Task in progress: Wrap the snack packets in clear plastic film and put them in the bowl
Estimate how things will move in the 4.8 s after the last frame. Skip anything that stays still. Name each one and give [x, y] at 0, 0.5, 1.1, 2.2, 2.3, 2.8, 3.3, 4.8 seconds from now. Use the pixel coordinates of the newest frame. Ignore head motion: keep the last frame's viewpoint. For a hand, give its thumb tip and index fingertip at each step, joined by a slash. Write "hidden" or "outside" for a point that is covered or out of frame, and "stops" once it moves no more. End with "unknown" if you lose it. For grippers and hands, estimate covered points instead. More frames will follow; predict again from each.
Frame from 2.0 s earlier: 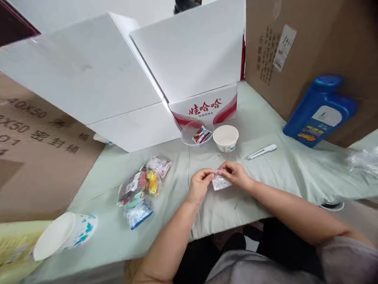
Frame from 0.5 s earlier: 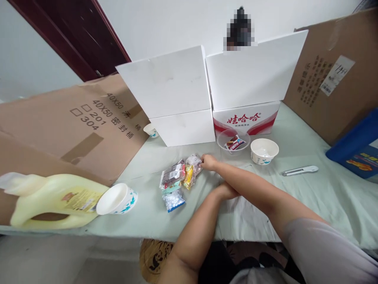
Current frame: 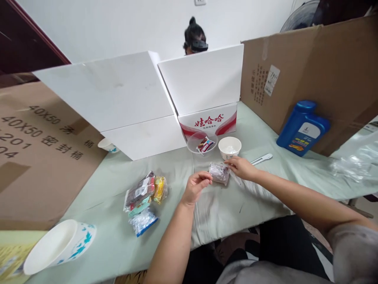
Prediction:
clear plastic film sheet: [219, 173] [220, 173] [219, 172] [212, 173] [215, 173] [219, 173] [216, 180] [226, 182]
dark brown snack packet: [220, 177] [221, 176] [221, 175] [218, 174] [218, 174] [218, 174] [213, 176] [208, 179]
pale red-and-white snack packet: [218, 170] [220, 169] [220, 168] [217, 168] [217, 168] [217, 168] [213, 171] [215, 178]
left hand: [210, 182]/[212, 180] [212, 180]/[214, 172] [213, 177]/[211, 170] [190, 174]/[184, 169] [192, 173]/[190, 168] [207, 175]/[209, 176] [207, 186]/[212, 184] [217, 186]/[211, 171]
right hand: [231, 165]/[224, 163] [238, 168]/[230, 164] [234, 172]/[232, 169] [231, 163]/[227, 157] [226, 169]/[222, 161] [228, 163]/[224, 163] [229, 188]/[230, 186] [220, 177]/[215, 172]

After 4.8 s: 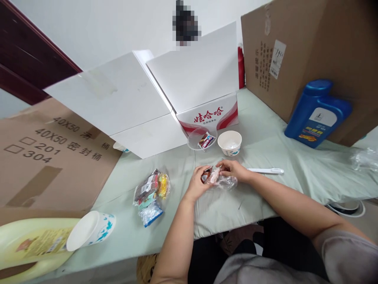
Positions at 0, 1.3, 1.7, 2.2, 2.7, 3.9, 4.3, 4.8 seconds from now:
clear plastic film sheet: [223, 179] [208, 173] [211, 185] [209, 183] [211, 181] [211, 176] stops
dark brown snack packet: [206, 176] [194, 141] [201, 142] stops
pale red-and-white snack packet: [214, 174] [209, 175] [209, 175] [195, 143] [206, 145] stops
left hand: [216, 183]/[211, 167] [195, 145]/[186, 137] [211, 180]/[210, 166] [200, 145]/[192, 142] [212, 171]/[209, 165] [182, 170]/[179, 171] [202, 189]/[201, 187] [194, 177]/[193, 178]
right hand: [220, 174]/[215, 168] [229, 168]/[222, 171] [229, 169]/[222, 172] [229, 170]/[223, 173] [229, 165]/[221, 167] [224, 172]/[224, 166] [235, 198]/[223, 183] [230, 177]/[233, 182]

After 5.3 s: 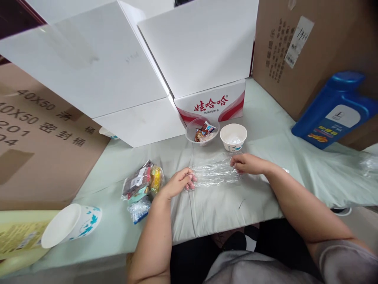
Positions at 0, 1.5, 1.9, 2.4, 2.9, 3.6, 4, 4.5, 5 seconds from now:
left hand: [195, 176]/[194, 178] [192, 172]/[188, 164] [193, 174]/[190, 163] [189, 163]/[188, 164] [190, 169]/[188, 170] [190, 170]/[189, 174] [192, 169]/[189, 167] [188, 164]/[189, 164] [189, 163]/[189, 163]
right hand: [237, 167]/[232, 168] [242, 156]/[240, 157] [245, 155]/[243, 155] [244, 156]/[243, 156] [242, 159]/[242, 161] [241, 157]/[241, 159] [242, 158]/[242, 159] [240, 154]/[241, 157] [238, 154]/[241, 155]

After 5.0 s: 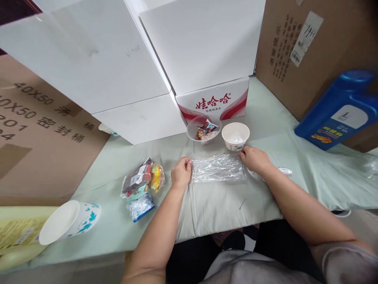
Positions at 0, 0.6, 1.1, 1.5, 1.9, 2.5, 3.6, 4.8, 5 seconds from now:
left hand: [189, 162]/[190, 162] [190, 162]/[190, 162] [189, 163]/[190, 162] [189, 164]/[190, 163] [190, 164]/[191, 163] [190, 164]/[191, 164] [191, 166]/[186, 165] [193, 195]/[194, 192] [191, 197]/[193, 192]
right hand: [240, 153]/[243, 155] [236, 155]/[239, 155] [236, 157]/[237, 156] [236, 158]/[240, 157] [231, 162]/[234, 160] [247, 155]/[244, 158] [240, 180]/[231, 160] [245, 179]/[234, 158] [245, 179]/[234, 158]

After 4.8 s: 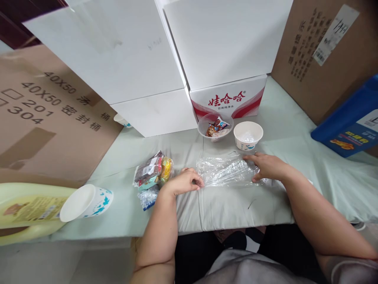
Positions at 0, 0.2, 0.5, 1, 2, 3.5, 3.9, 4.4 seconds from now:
clear plastic film sheet: [226, 171] [225, 171] [226, 169] [231, 170] [226, 168] [237, 175] [235, 177] [230, 169]
left hand: [201, 190]/[202, 188] [198, 192]/[200, 187] [206, 166]/[205, 165] [217, 194]/[217, 175] [200, 167]/[199, 165] [236, 203]/[246, 189] [234, 198]/[241, 189] [228, 184]/[229, 179]
right hand: [254, 179]/[244, 158] [254, 180]/[243, 158] [254, 180]/[243, 158] [254, 182]/[244, 166] [251, 161]/[249, 165] [237, 156]/[232, 155] [236, 172]/[225, 167] [235, 169]/[230, 163]

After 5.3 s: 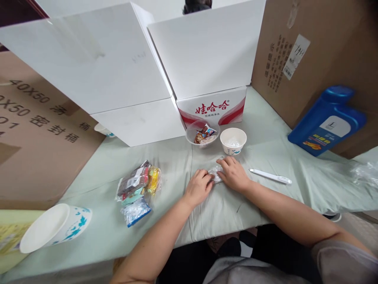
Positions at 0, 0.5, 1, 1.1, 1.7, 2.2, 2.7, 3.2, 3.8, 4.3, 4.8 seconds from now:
clear plastic film sheet: [216, 174] [216, 179] [219, 143] [229, 134] [234, 142] stops
film-wrapped yellow snack packet: [154, 180] [154, 180] [154, 180] [154, 180] [154, 180] [161, 174] [219, 175] [218, 176] [218, 174] [217, 168] [215, 167]
white utility knife: [271, 177] [271, 177] [271, 177] [271, 177] [271, 177] [271, 177] [265, 175] [264, 169] [263, 156] stops
left hand: [212, 181]/[215, 178] [214, 183]/[216, 177] [217, 151]/[217, 151] [226, 142]/[226, 139] [187, 175]/[184, 164] [163, 179]/[163, 172] [218, 171]/[218, 167] [211, 167]/[215, 169] [213, 176]/[214, 165] [213, 172]/[214, 165] [196, 162]/[196, 162]
right hand: [217, 173]/[216, 165] [217, 175]/[214, 172] [223, 167]/[221, 168] [223, 168]/[221, 168] [223, 172]/[221, 171] [223, 173]/[221, 171] [250, 175]/[250, 166] [227, 173]/[221, 171] [222, 182]/[219, 167] [228, 165]/[224, 163] [241, 162]/[235, 160]

